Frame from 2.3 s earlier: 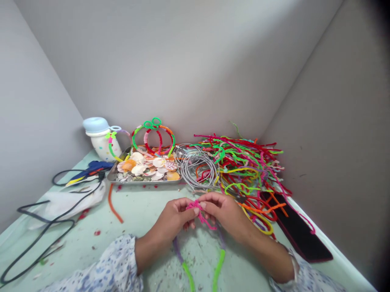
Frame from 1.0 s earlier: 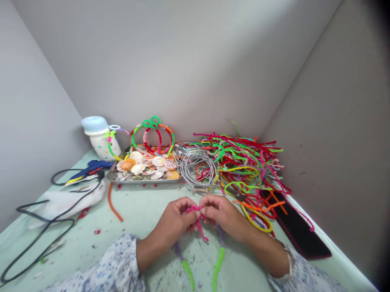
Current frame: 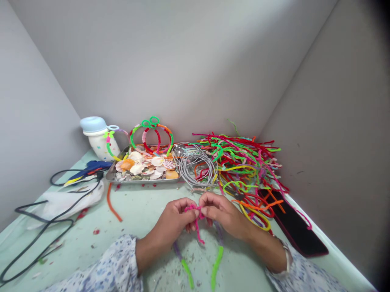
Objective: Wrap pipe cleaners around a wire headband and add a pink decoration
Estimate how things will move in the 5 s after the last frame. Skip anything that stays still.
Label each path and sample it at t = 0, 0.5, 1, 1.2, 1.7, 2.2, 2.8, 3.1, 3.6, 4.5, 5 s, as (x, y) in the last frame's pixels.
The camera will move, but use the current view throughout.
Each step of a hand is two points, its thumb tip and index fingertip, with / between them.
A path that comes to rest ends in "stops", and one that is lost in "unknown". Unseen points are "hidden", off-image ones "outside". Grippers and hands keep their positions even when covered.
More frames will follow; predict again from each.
pink pipe cleaner decoration: (196, 212) (197, 217) (197, 209) (197, 210) (194, 207) (193, 204) (195, 209) stops
left hand: (202, 212)/(199, 215) (203, 217)/(201, 218) (204, 211)/(201, 217) (203, 212)/(200, 219) (201, 208)/(199, 215) (197, 203)/(194, 210) (199, 209)/(195, 215) (197, 213)/(197, 217) (194, 212)/(197, 216) (194, 212)/(199, 215) (198, 217)/(200, 215)
right hand: (202, 211)/(203, 213) (201, 211)/(204, 216) (200, 201)/(204, 209) (198, 201)/(203, 210) (199, 202)/(202, 208) (199, 205)/(201, 212) (208, 208)/(209, 217) (211, 209)/(210, 217) (201, 217)/(205, 223) (201, 204)/(199, 207) (201, 202)/(202, 207)

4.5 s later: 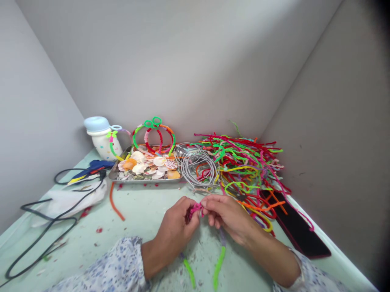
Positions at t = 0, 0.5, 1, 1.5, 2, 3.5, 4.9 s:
left hand: (196, 212)/(201, 214) (200, 217)/(202, 215) (197, 208)/(199, 211) (200, 207)/(198, 214) (200, 208)/(199, 213) (203, 208)/(200, 214) (202, 203)/(198, 212)
right hand: (204, 204)/(201, 207) (203, 202)/(204, 207) (205, 203)/(202, 198) (207, 210)/(203, 209) (206, 210)/(203, 214) (207, 209)/(209, 214) (206, 205)/(203, 205)

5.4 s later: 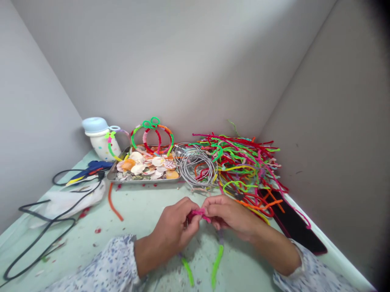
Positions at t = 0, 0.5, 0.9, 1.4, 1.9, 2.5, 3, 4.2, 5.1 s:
pink pipe cleaner decoration: (199, 213) (194, 202) (194, 205) (194, 198) (192, 200) (191, 201) (192, 205) (193, 203) (198, 202)
left hand: (198, 215)/(201, 218) (196, 201)/(195, 208) (198, 204)/(195, 211) (197, 205)/(197, 201) (197, 205)/(196, 204) (196, 205)/(196, 209) (194, 207)/(195, 215) (194, 201)/(194, 210) (194, 203)/(193, 209)
right hand: (204, 212)/(206, 218) (202, 210)/(200, 211) (203, 204)/(201, 208) (204, 199)/(202, 203) (201, 205)/(194, 197) (201, 206)/(194, 203) (201, 208)/(196, 207) (201, 201)/(197, 198) (200, 201)/(199, 206)

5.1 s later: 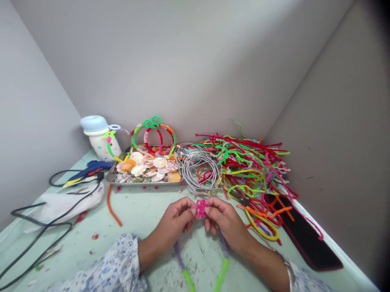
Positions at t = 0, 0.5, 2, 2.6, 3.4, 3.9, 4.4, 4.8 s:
left hand: (198, 209)/(196, 216) (198, 208)/(196, 215) (197, 213)/(199, 217) (197, 208)/(197, 206) (199, 212)/(196, 216) (198, 209)/(196, 215) stops
right hand: (204, 207)/(202, 212) (202, 206)/(204, 213) (203, 221)/(200, 224) (205, 210)/(201, 214) (204, 208)/(201, 213) (200, 210)/(202, 212) (201, 212)/(202, 212) (201, 213)/(200, 210)

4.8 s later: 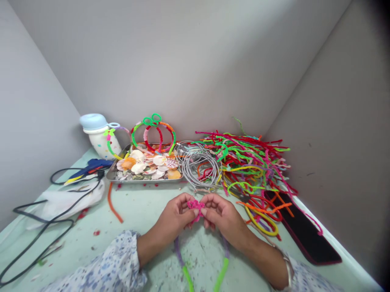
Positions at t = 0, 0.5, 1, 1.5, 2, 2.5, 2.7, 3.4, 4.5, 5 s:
left hand: (203, 209)/(197, 209) (204, 209)/(199, 214) (200, 206)/(199, 216) (201, 208)/(198, 215) (205, 210)/(201, 206) (202, 210)/(199, 210) (202, 208)/(199, 212) (207, 212)/(205, 215) (197, 206)/(194, 211) (203, 211)/(199, 219)
right hand: (201, 210)/(200, 206) (200, 211)/(200, 207) (204, 205)/(202, 202) (201, 208)/(202, 209) (204, 202)/(203, 205) (204, 203)/(202, 205) (202, 204)/(200, 205) (201, 203)/(200, 207) (197, 215)/(197, 215) (201, 205)/(203, 212)

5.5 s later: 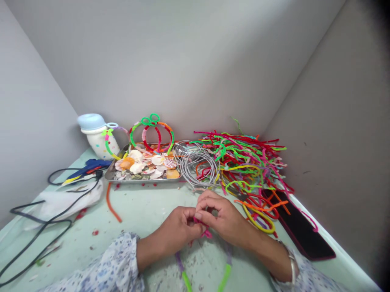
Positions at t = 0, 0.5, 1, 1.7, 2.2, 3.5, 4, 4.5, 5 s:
pink pipe cleaner decoration: (202, 226) (198, 215) (202, 214) (198, 204) (201, 206) (200, 209) (198, 202) stops
left hand: (205, 229)/(203, 235) (205, 213)/(201, 221) (202, 210)/(199, 219) (198, 203)/(196, 206) (197, 204)/(194, 208) (199, 201)/(196, 209) (204, 209)/(200, 204) (201, 207)/(199, 210) (203, 210)/(204, 211)
right hand: (196, 213)/(196, 219) (200, 205)/(202, 210) (200, 203)/(203, 208) (198, 207)/(198, 211) (200, 210)/(200, 216) (199, 209)/(201, 217) (200, 201)/(197, 207) (201, 201)/(201, 206) (201, 199)/(201, 202)

